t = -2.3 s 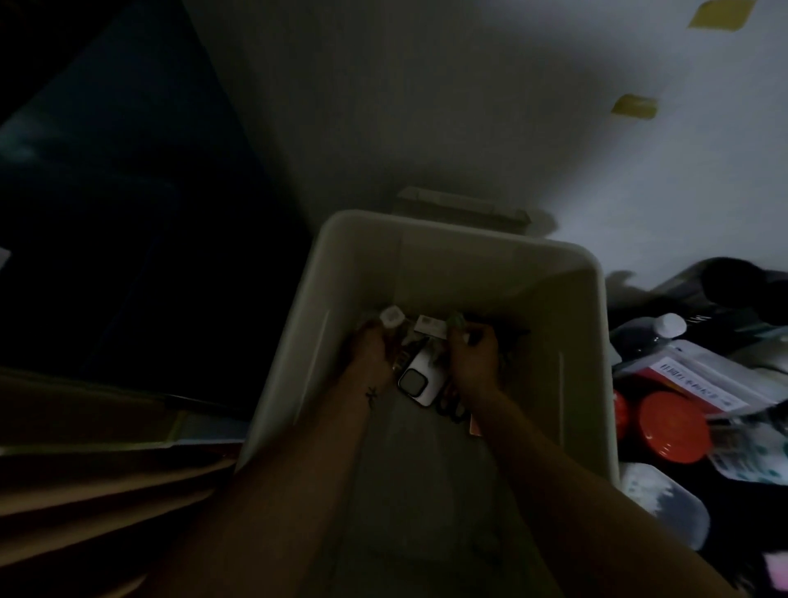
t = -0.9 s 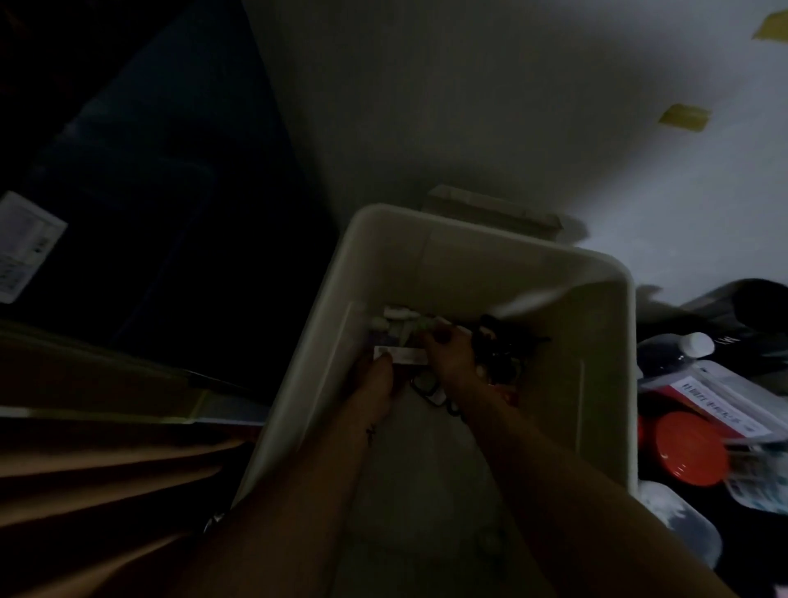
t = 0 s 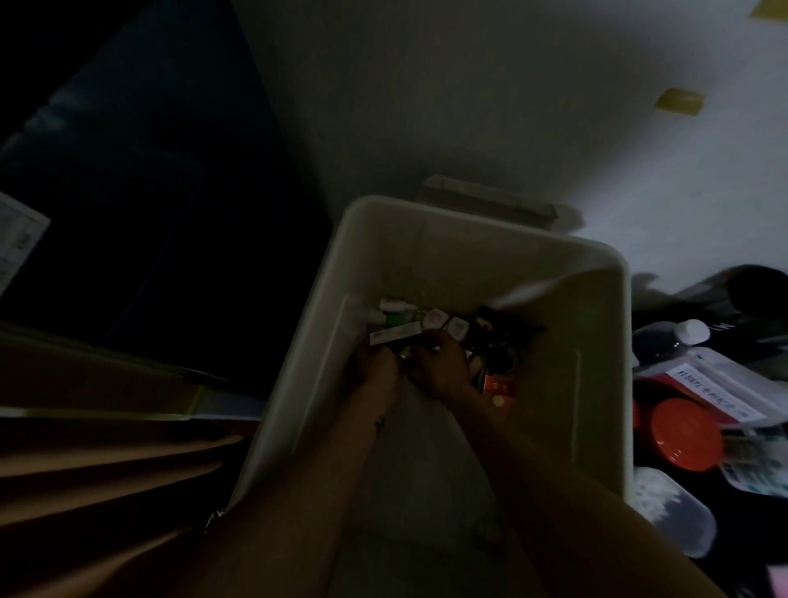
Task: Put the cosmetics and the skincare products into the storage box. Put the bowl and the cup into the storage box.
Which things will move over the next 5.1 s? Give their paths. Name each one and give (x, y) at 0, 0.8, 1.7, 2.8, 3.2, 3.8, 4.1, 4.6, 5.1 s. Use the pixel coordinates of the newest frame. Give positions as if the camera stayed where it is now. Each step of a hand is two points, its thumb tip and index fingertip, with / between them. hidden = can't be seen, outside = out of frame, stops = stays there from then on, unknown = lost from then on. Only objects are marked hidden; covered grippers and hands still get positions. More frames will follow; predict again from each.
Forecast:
small pink packet: (779, 581) (779, 581) (779, 581) (779, 581) (779, 581) (785, 575) (776, 567) outside (759, 517)
left hand: (398, 345)/(392, 337) (416, 340)/(412, 325) (473, 383)/(468, 360) outside outside outside outside outside outside
right hand: (421, 348)/(415, 343) (423, 359)/(421, 347) (493, 400)/(468, 372) outside outside outside outside outside outside

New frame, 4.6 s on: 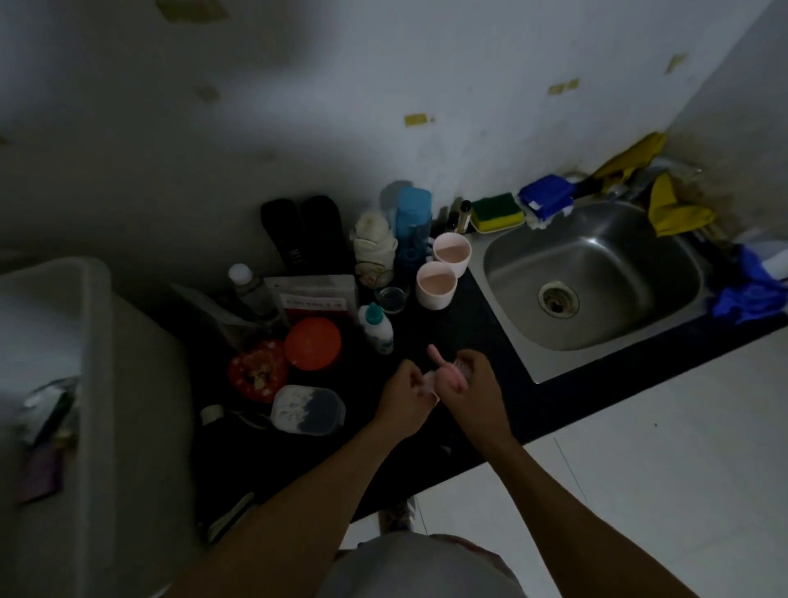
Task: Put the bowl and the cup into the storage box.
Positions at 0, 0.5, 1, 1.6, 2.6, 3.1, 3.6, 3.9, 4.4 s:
pink hairbrush: (448, 371) (344, 315) (125, 300) outside (78, 416) (86, 421) (68, 436) (79, 426) (79, 426)
small pink packet: (428, 383) (309, 378) (96, 367) (10, 441) hidden hidden (69, 462) (71, 469) (71, 469)
left hand: (431, 390)/(420, 388) (297, 332)/(295, 338) (28, 334)/(19, 337) outside unknown
right hand: (436, 378)/(454, 358) (299, 337)/(342, 294) (2, 359)/(38, 297) outside (36, 414)/(32, 428) (42, 433)/(69, 413) (28, 472)/(39, 427) (24, 482)/(20, 441) outside

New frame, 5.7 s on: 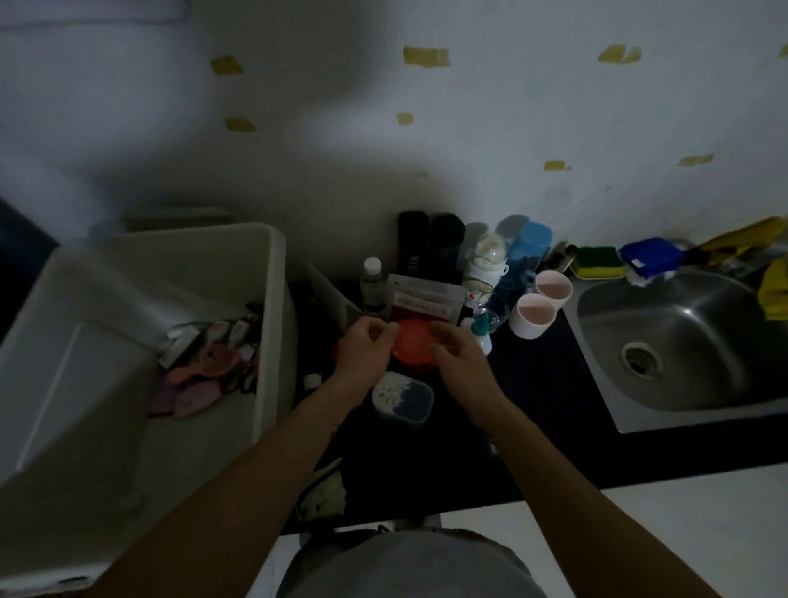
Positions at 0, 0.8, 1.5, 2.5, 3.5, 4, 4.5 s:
clear plastic tub of cotton swabs: (403, 398) (402, 393) (404, 338) (180, 289) (193, 394) (207, 405) (214, 404)
left hand: (394, 320)/(393, 331) (400, 388)/(389, 370) (390, 324)/(389, 308) (130, 263)/(142, 269) (178, 399)/(178, 378) (196, 421)/(194, 404) (196, 423)/(194, 407)
right hand: (431, 350)/(428, 325) (402, 430)/(419, 380) (399, 372)/(414, 325) (176, 332)/(189, 261) unknown

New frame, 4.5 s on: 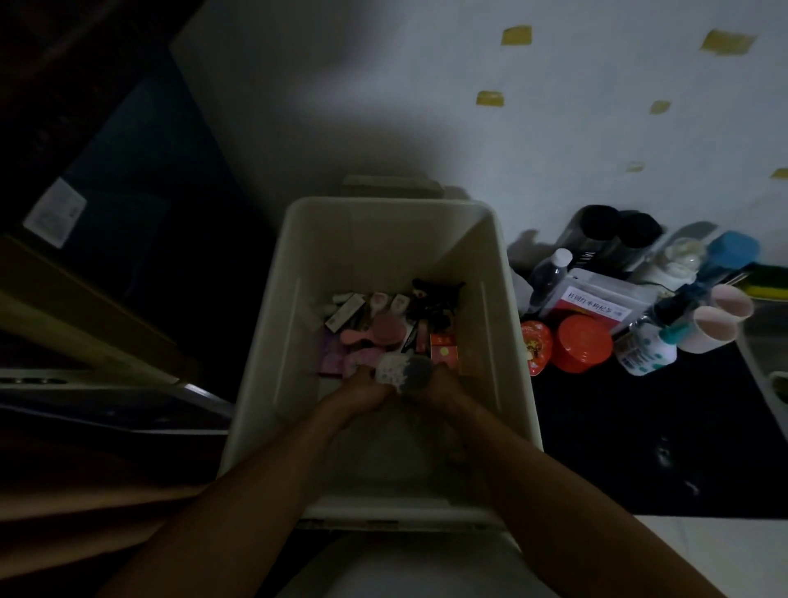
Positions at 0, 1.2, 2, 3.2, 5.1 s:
round jar with red lid: (584, 340) (584, 340) (592, 336) (617, 272) (346, 374)
left hand: (397, 388)/(377, 372) (571, 271)/(586, 248) (614, 347)/(590, 326) (628, 273)/(640, 248) (330, 368)/(326, 371)

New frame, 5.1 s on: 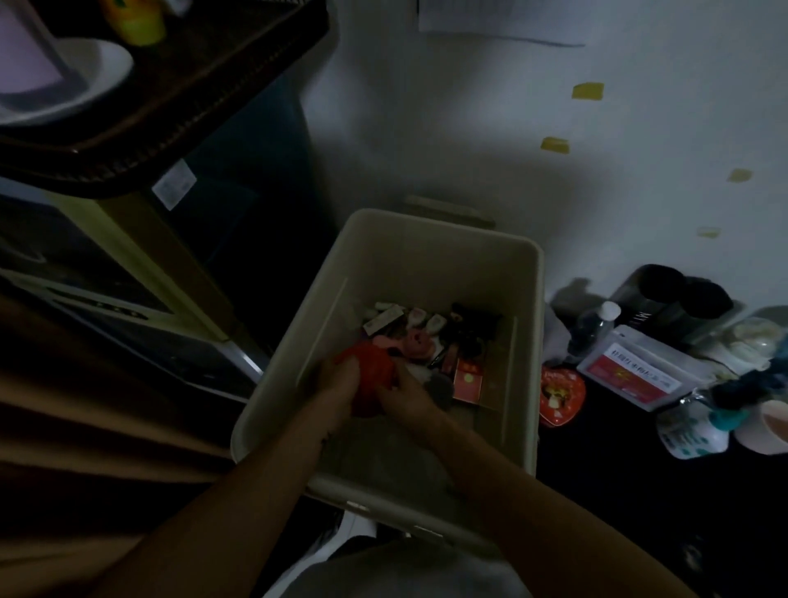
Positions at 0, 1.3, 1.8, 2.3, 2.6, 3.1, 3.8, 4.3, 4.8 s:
clear plastic tub of cotton swabs: (428, 383) hidden hidden (405, 382) stops
round jar with red lid: (367, 374) hidden hidden (360, 390) stops

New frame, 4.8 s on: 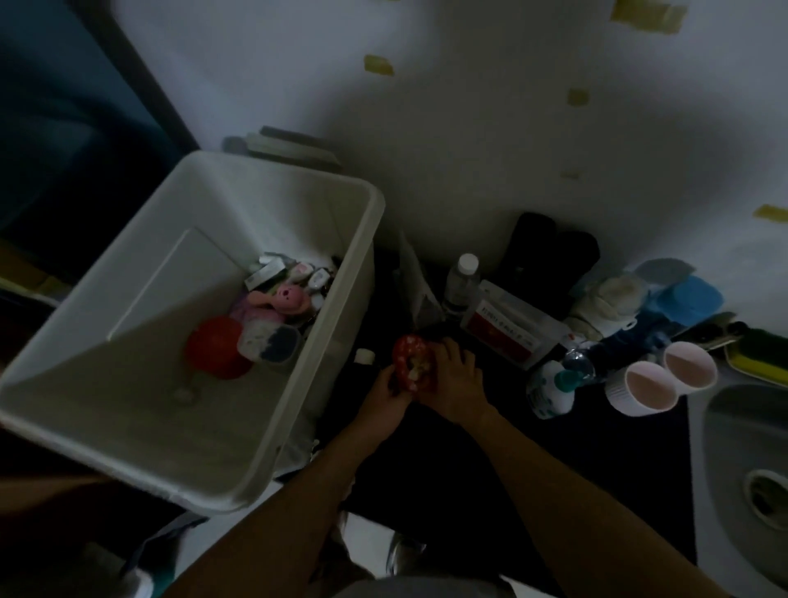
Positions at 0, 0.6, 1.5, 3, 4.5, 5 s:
red heart-shaped tin: (414, 364) (436, 392) (404, 311) (255, 389) (237, 404) (258, 410)
left hand: (417, 388)/(409, 365) (432, 396)/(411, 379) (373, 294)/(367, 278) (236, 396)/(254, 385) (240, 387)/(246, 390) (252, 394)/(266, 391)
right hand: (405, 392)/(428, 346) (434, 405)/(455, 389) (408, 304)/(429, 278) unknown

